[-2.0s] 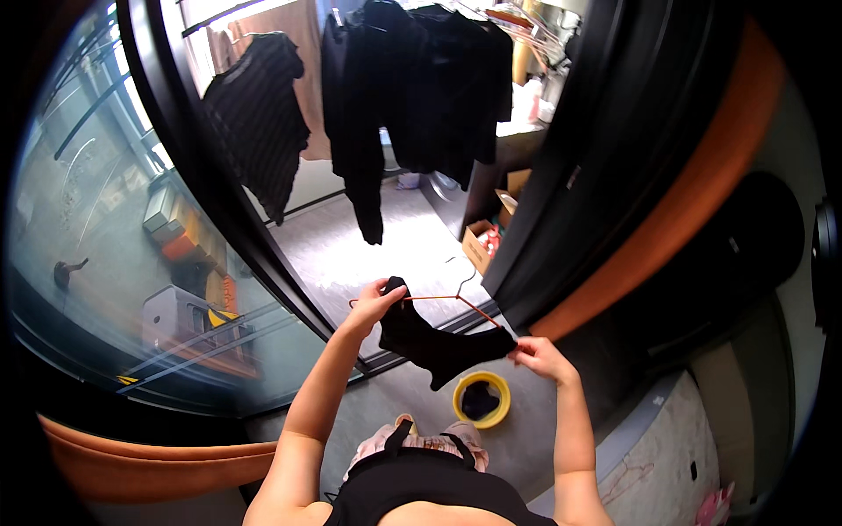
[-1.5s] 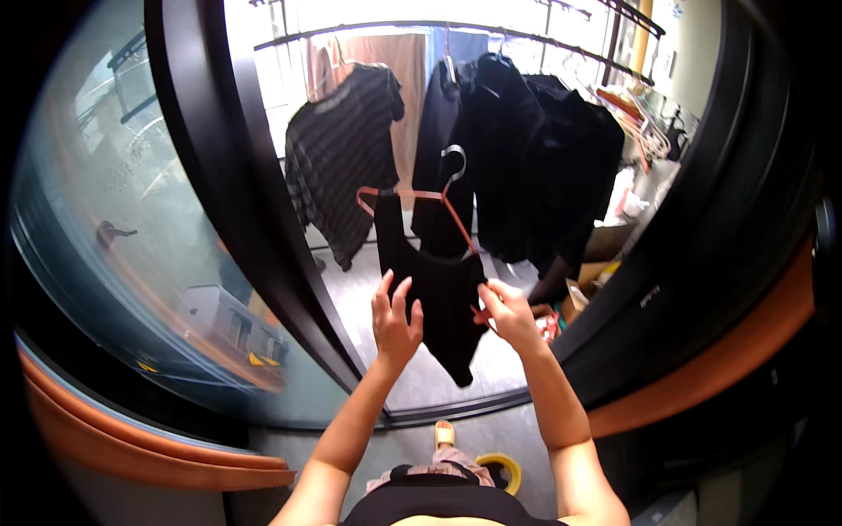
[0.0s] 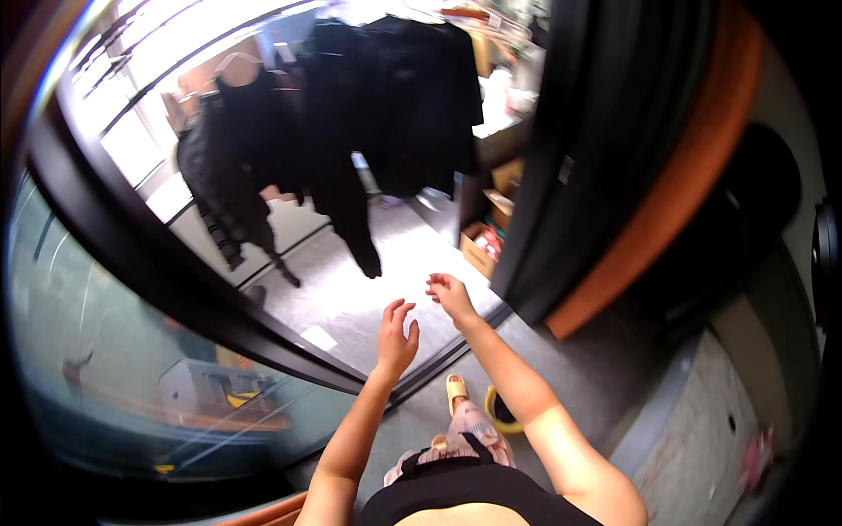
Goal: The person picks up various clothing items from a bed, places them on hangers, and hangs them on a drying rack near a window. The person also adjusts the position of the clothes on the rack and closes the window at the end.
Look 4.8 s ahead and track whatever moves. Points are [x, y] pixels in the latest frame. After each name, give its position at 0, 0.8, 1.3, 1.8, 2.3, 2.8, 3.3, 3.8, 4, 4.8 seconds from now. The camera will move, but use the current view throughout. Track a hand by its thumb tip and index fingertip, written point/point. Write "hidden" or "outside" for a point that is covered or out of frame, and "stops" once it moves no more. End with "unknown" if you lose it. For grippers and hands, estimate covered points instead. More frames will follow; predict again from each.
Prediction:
black track pants with red and white stripes: hidden outside outside outside outside [670, 469] [708, 425] [717, 400] [756, 385] [716, 385]
pink wire hanger: hidden [672, 446] [672, 446] [672, 446] [672, 446] [672, 446] [672, 446] [672, 446] [672, 446] [654, 430]
left hand: [413, 322]/[412, 306] [599, 499]/[608, 496] [595, 518]/[599, 516] outside [626, 513]/[636, 503] [647, 427]/[651, 425] [696, 393]/[705, 379] [675, 374]/[675, 368] [695, 376]/[693, 365] [642, 340]/[630, 332]
right hand: [432, 284]/[429, 277] [574, 518]/[575, 514] outside outside outside/[655, 516] [707, 455]/[697, 456] [716, 410]/[725, 397] [679, 426]/[679, 417] [641, 450]/[641, 450] [664, 444]/[665, 438]

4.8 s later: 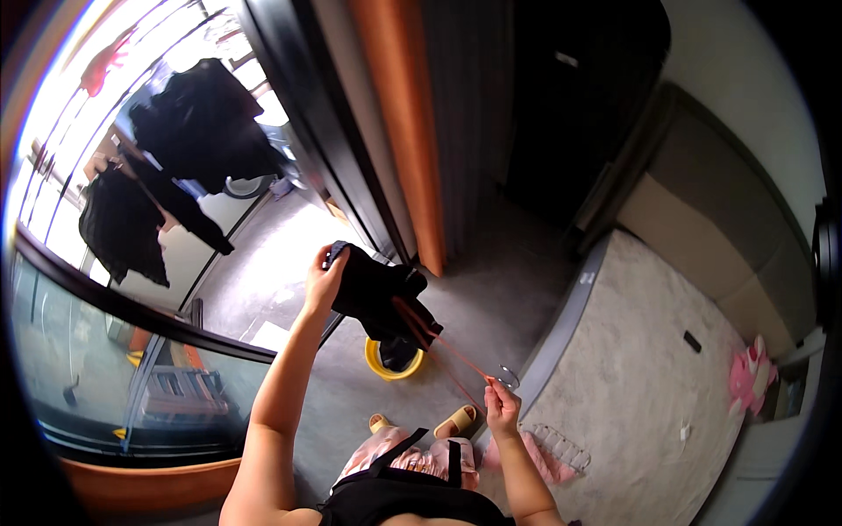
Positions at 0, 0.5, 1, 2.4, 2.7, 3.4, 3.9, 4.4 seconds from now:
black track pants with red and white stripes: [379, 296] [261, 347] [194, 347] [187, 218] [155, 212] [102, 206] [107, 225] [113, 237]
pink wire hanger: [460, 368] [290, 347] [225, 314] [188, 199] [136, 195] [79, 183] stops
left hand: [347, 252]/[342, 247] [280, 297]/[273, 283] [215, 311]/[205, 306] [184, 215]/[177, 220] [98, 215]/[94, 208] [81, 252]/[78, 249] [111, 233]/[109, 224] [190, 231]/[189, 221]
right hand: [488, 389]/[487, 380] [312, 358]/[313, 349] [250, 311]/[251, 301] [217, 203]/[214, 203] [163, 200]/[161, 201] [88, 192]/[86, 193] [93, 205]/[94, 197] [202, 233]/[203, 226]

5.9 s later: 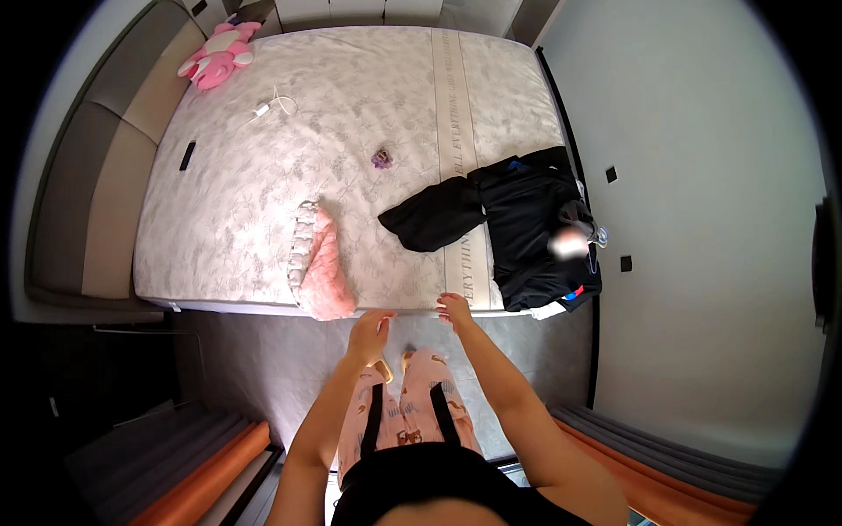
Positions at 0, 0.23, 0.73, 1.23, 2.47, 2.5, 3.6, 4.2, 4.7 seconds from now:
pink and white quilted cloth: [320, 263] [320, 263] [320, 263] [320, 263] [334, 522] outside outside outside outside
small black garment: [432, 216] [432, 216] [424, 216] [312, 359] [387, 515] [391, 520] outside outside outside
left hand: [384, 322]/[391, 316] [365, 309]/[370, 305] [364, 296]/[365, 292] [316, 378]/[305, 371] outside outside outside outside outside
right hand: [440, 298]/[438, 295] [447, 267]/[449, 264] [446, 197]/[447, 202] [360, 362]/[348, 359] [369, 511]/[369, 506] [374, 518]/[374, 512] unknown

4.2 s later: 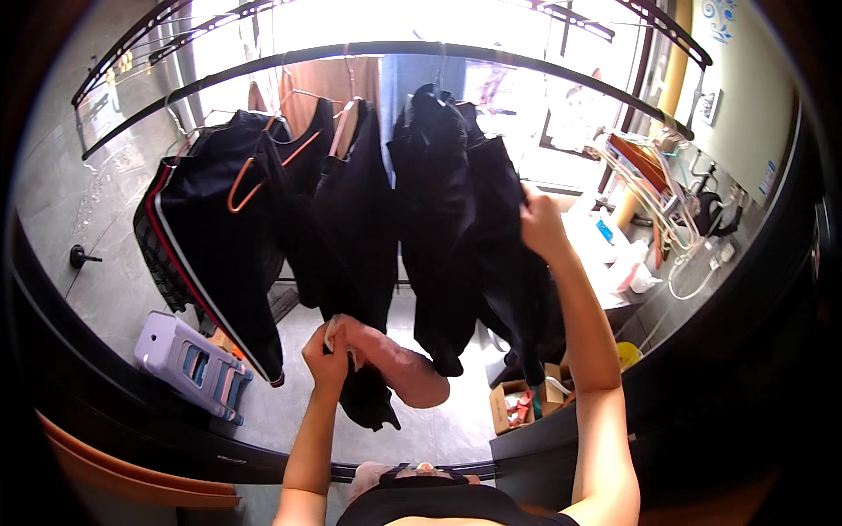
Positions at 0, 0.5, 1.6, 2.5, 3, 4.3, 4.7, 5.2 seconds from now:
black tank top: [303, 204] [257, 225] [136, 269] hidden hidden hidden hidden hidden
pink wire hanger: [287, 95] [256, 118] [131, 159] hidden hidden hidden hidden hidden
long black trousers: [355, 217] [285, 281] [157, 293] hidden hidden hidden hidden hidden
black jacket: [434, 210] [308, 270] [168, 285] hidden hidden hidden hidden hidden
black short-sleeved shirt: [507, 243] [332, 250] [172, 267] [271, 221] stops
pink and white quilted cloth: [399, 366] [331, 394] [305, 383] [479, 326] [511, 299] [482, 321] [453, 327] [450, 326]
small black garment: [367, 398] [297, 409] [285, 418] [425, 346] [456, 327] [445, 344] [420, 346] [419, 345]
wooden clip hanger: hidden hidden hidden [632, 154] [636, 161] [569, 143] [567, 140] [543, 135]
left hand: [341, 328]/[335, 323] [273, 341]/[270, 335] [278, 349]/[275, 343] [433, 280]/[433, 279] [472, 269]/[475, 264] [476, 278]/[477, 272] [442, 283]/[445, 277] [447, 285]/[448, 280]
right hand: [518, 203]/[512, 188] [283, 197]/[290, 193] [157, 238]/[167, 225] [491, 292]/[491, 287] [671, 206]/[672, 213] [634, 194]/[626, 195] [611, 179]/[607, 183] [587, 170]/[584, 184]

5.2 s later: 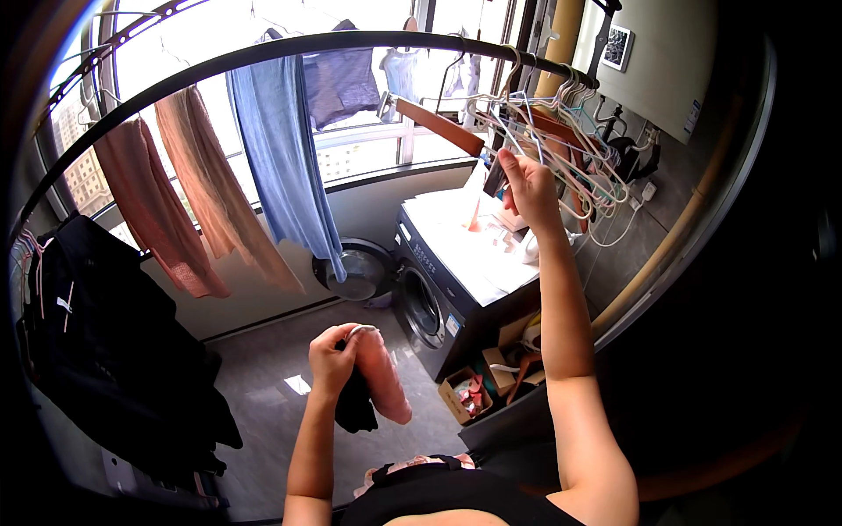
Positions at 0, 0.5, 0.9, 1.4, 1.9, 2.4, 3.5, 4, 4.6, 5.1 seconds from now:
pink and white quilted cloth: [380, 375] [383, 371] [359, 386] [343, 404] [324, 401] [375, 378] [407, 389] [412, 368] [383, 373] [339, 373]
small black garment: [355, 404] [358, 382] [333, 373] [299, 393] [298, 421] [346, 414] [369, 407] [357, 401] [351, 407] [277, 419]
wooden clip hanger: [438, 126] [402, 147] [354, 259] [309, 305] [331, 338] [384, 340] [428, 343] [426, 346] [391, 339] [300, 337]
left hand: [360, 333]/[359, 326] [366, 332]/[368, 323] [332, 337]/[328, 325] [292, 332]/[287, 329] [262, 333]/[259, 333] [309, 343]/[315, 342] [365, 352]/[361, 351] [366, 348]/[359, 342] [335, 353]/[334, 341] [218, 348]/[213, 335]
right hand: [501, 156]/[496, 171] [470, 227]/[450, 222] [408, 320]/[393, 323] [383, 349]/[370, 354] [413, 376]/[399, 375] [462, 362]/[449, 362] [395, 312]/[389, 317] [383, 334]/[381, 333] [414, 308]/[418, 283] [351, 335]/[330, 349]

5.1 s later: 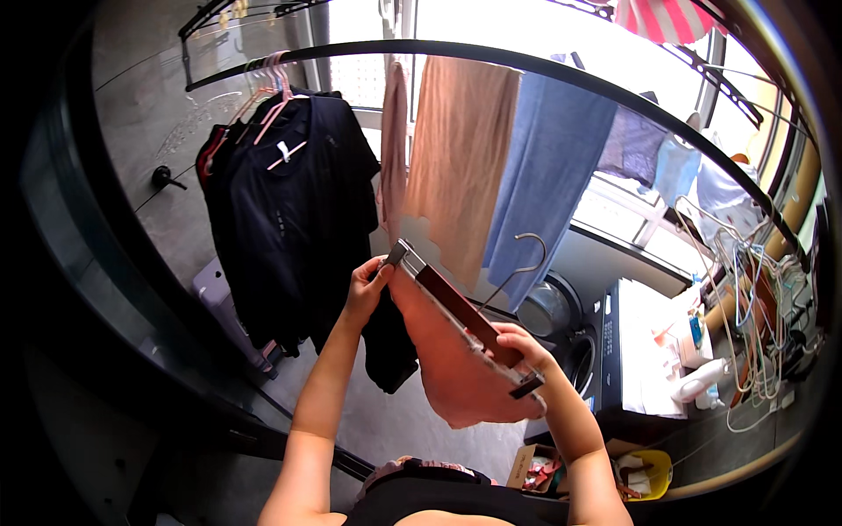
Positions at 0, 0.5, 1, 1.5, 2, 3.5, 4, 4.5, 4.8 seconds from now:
pink and white quilted cloth: [460, 362] [356, 196] [314, 198] stops
small black garment: [388, 348] [350, 375] [347, 381] [434, 349] [522, 395] [488, 377] [466, 355] [479, 368] [459, 364]
wooden clip hanger: [460, 309] [346, 115] [311, 118] stops
beige plastic hanger: hidden hidden hidden hidden hidden [596, 316] [524, 398] [536, 352] [540, 340]
left hand: [393, 269]/[396, 259] [350, 300]/[346, 295] [324, 300]/[329, 305] [425, 316]/[413, 306] [517, 332]/[515, 334] [499, 323]/[493, 318] [487, 317]/[481, 320] [489, 326]/[488, 320] [475, 311]/[474, 304]
right hand: [498, 337]/[474, 336] [347, 113]/[344, 129] [345, 211]/[337, 206] [480, 325]/[475, 321] [536, 405]/[545, 387] [583, 407]/[604, 390] [541, 401]/[538, 405] [552, 362]/[565, 359] [474, 409]/[483, 405]

